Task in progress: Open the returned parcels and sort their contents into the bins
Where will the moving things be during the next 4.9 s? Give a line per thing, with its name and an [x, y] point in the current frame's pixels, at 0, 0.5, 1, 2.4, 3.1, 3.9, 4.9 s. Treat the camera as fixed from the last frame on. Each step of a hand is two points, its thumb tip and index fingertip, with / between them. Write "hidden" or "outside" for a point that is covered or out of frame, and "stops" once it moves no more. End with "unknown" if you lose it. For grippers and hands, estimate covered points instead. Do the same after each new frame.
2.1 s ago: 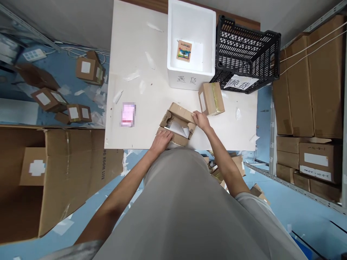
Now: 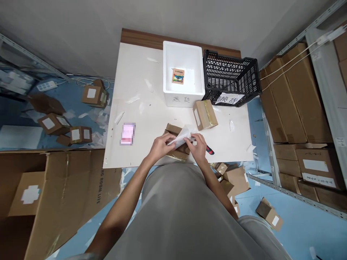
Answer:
white wrapping sheet: [181, 137] [176, 134] [190, 120] [170, 148] [175, 142] stops
small picture book with pink back: hidden [174, 148] [166, 137] [152, 129] [174, 131] [175, 137] [183, 126]
left hand: [175, 142]/[176, 140] [174, 145]/[173, 135] [155, 142]/[154, 133] [136, 134]/[134, 124] [160, 128]/[161, 126] [168, 135]/[165, 134] [174, 139]/[172, 138]
right hand: [186, 137]/[186, 136] [182, 128]/[181, 128] [203, 128]/[205, 127] [182, 144]/[178, 143] [188, 135]/[183, 132] [183, 137]/[185, 138] [194, 126]/[194, 127]

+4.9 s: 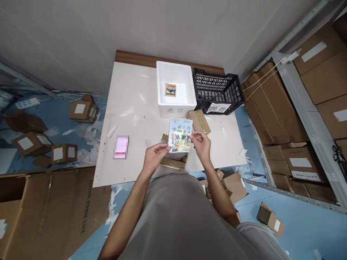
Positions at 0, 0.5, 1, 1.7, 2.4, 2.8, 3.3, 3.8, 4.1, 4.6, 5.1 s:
small picture book with pink back: [179, 135] [177, 131] [180, 135] [179, 137] [175, 141] [176, 138] [176, 140] [177, 144] [180, 113] [176, 93] [176, 93]
left hand: [173, 147]/[169, 147] [181, 148]/[182, 144] [175, 144]/[172, 140] [180, 145]/[178, 137] [166, 137]/[165, 137] [168, 136]/[161, 136] [168, 138]/[166, 134] [173, 136]/[168, 141] [174, 118]/[169, 110] [143, 136]/[142, 136] [158, 150]/[161, 151]
right hand: [190, 134]/[190, 135] [182, 139]/[181, 135] [191, 138]/[188, 133] [185, 140]/[180, 137] [187, 136]/[183, 134] [186, 136]/[184, 133] [186, 136]/[184, 132] [186, 133]/[187, 140] [192, 117]/[190, 114] [196, 141]/[196, 140] [185, 158]/[186, 154]

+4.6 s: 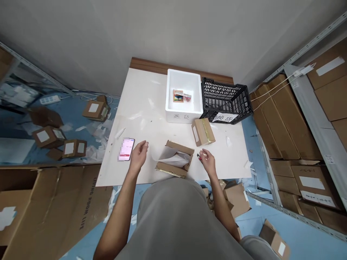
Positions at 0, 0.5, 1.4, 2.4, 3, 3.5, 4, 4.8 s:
opened cardboard box: [176, 159] [175, 159] [258, 216] [251, 238] hidden hidden hidden hidden
white wrapping sheet: [172, 157] [171, 161] [285, 241] hidden hidden hidden hidden hidden
cardboard parcel with yellow tape: [203, 132] [203, 132] [203, 132] [203, 132] [204, 133] [198, 134] [173, 163] [177, 158]
left hand: [149, 141]/[148, 141] [162, 156]/[165, 156] [233, 200]/[229, 187] [244, 210]/[239, 200] [180, 164]/[180, 158] [163, 160]/[164, 155] [162, 176]/[160, 163] [161, 161]/[161, 160]
right hand: [200, 150]/[200, 149] [187, 166]/[189, 162] [261, 227]/[257, 218] [267, 217]/[263, 208] [199, 147]/[208, 140] [196, 147]/[207, 137] [183, 174]/[190, 155] [193, 161]/[190, 160]

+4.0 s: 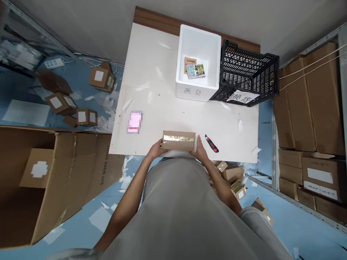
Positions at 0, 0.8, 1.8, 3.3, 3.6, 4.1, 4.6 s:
cardboard parcel with yellow tape: [179, 141] [183, 136] [184, 133] [173, 134] [174, 134] [186, 139] [186, 144]
left hand: [168, 151]/[167, 139] [168, 137]/[168, 137] [167, 136]/[166, 132] [158, 139]/[158, 137] [157, 138]/[158, 139] [173, 144]/[171, 142] [172, 154]/[171, 151]
right hand: [189, 152]/[197, 135] [199, 141]/[196, 140] [200, 137]/[199, 135] [178, 141]/[177, 137] [181, 141]/[180, 137] [201, 143]/[201, 144] [201, 155]/[200, 155]

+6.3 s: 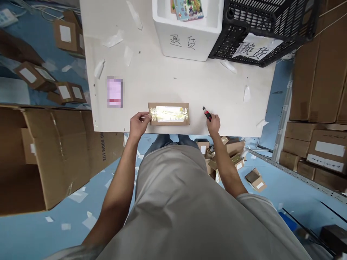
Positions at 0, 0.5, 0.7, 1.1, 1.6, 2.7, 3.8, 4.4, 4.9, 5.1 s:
cardboard parcel with yellow tape: [169, 113] [168, 113] [162, 113] [161, 114] [159, 114] [159, 114] [151, 117] [154, 112] [151, 109] [149, 109]
red and black utility knife: [208, 115] [189, 120] [187, 115] [158, 112] [150, 116] [153, 115] [177, 117] [178, 109] [169, 109] [164, 108]
left hand: [151, 116]/[150, 114] [148, 116]/[149, 112] [144, 115]/[145, 109] [145, 117]/[148, 113] [145, 118]/[148, 113] [145, 118]/[148, 114] [129, 115]/[129, 112] [137, 115]/[135, 111] [136, 101]/[135, 99] [138, 101]/[136, 98]
right hand: [209, 120]/[209, 116] [190, 119]/[190, 117] [189, 116]/[189, 112] [160, 114]/[163, 110] [152, 118]/[156, 114] [161, 116]/[160, 115] [176, 117]/[177, 118] [176, 111]/[180, 104] [171, 109]/[174, 103] [162, 112]/[168, 103]

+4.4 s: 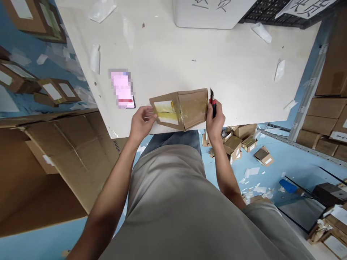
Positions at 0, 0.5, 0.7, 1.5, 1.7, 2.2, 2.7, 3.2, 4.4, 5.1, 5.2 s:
cardboard parcel with yellow tape: [179, 109] [180, 108] [180, 108] [181, 107] [181, 110] [179, 110] [178, 108] [179, 108] [181, 111] [156, 115] [159, 115]
red and black utility knife: [213, 104] [204, 105] [206, 107] [166, 119] [171, 129] [181, 124] [204, 115] [202, 111] [205, 121] [192, 113] [194, 114]
left hand: [158, 115]/[154, 109] [164, 101]/[161, 98] [165, 100]/[161, 96] [164, 100]/[160, 98] [165, 103]/[162, 100] [162, 99]/[161, 97] [197, 116]/[203, 105] [198, 116]/[202, 104] [196, 114]/[202, 106] [151, 128]/[149, 114] [151, 126]/[148, 113]
right hand: [210, 106]/[208, 96] [204, 105]/[204, 95] [201, 111]/[201, 98] [167, 128]/[170, 114] [174, 141]/[175, 124] [181, 128]/[185, 111] [202, 119]/[205, 106] [198, 120]/[204, 105] [205, 129]/[207, 119] [190, 105]/[189, 110] [194, 107]/[192, 112]

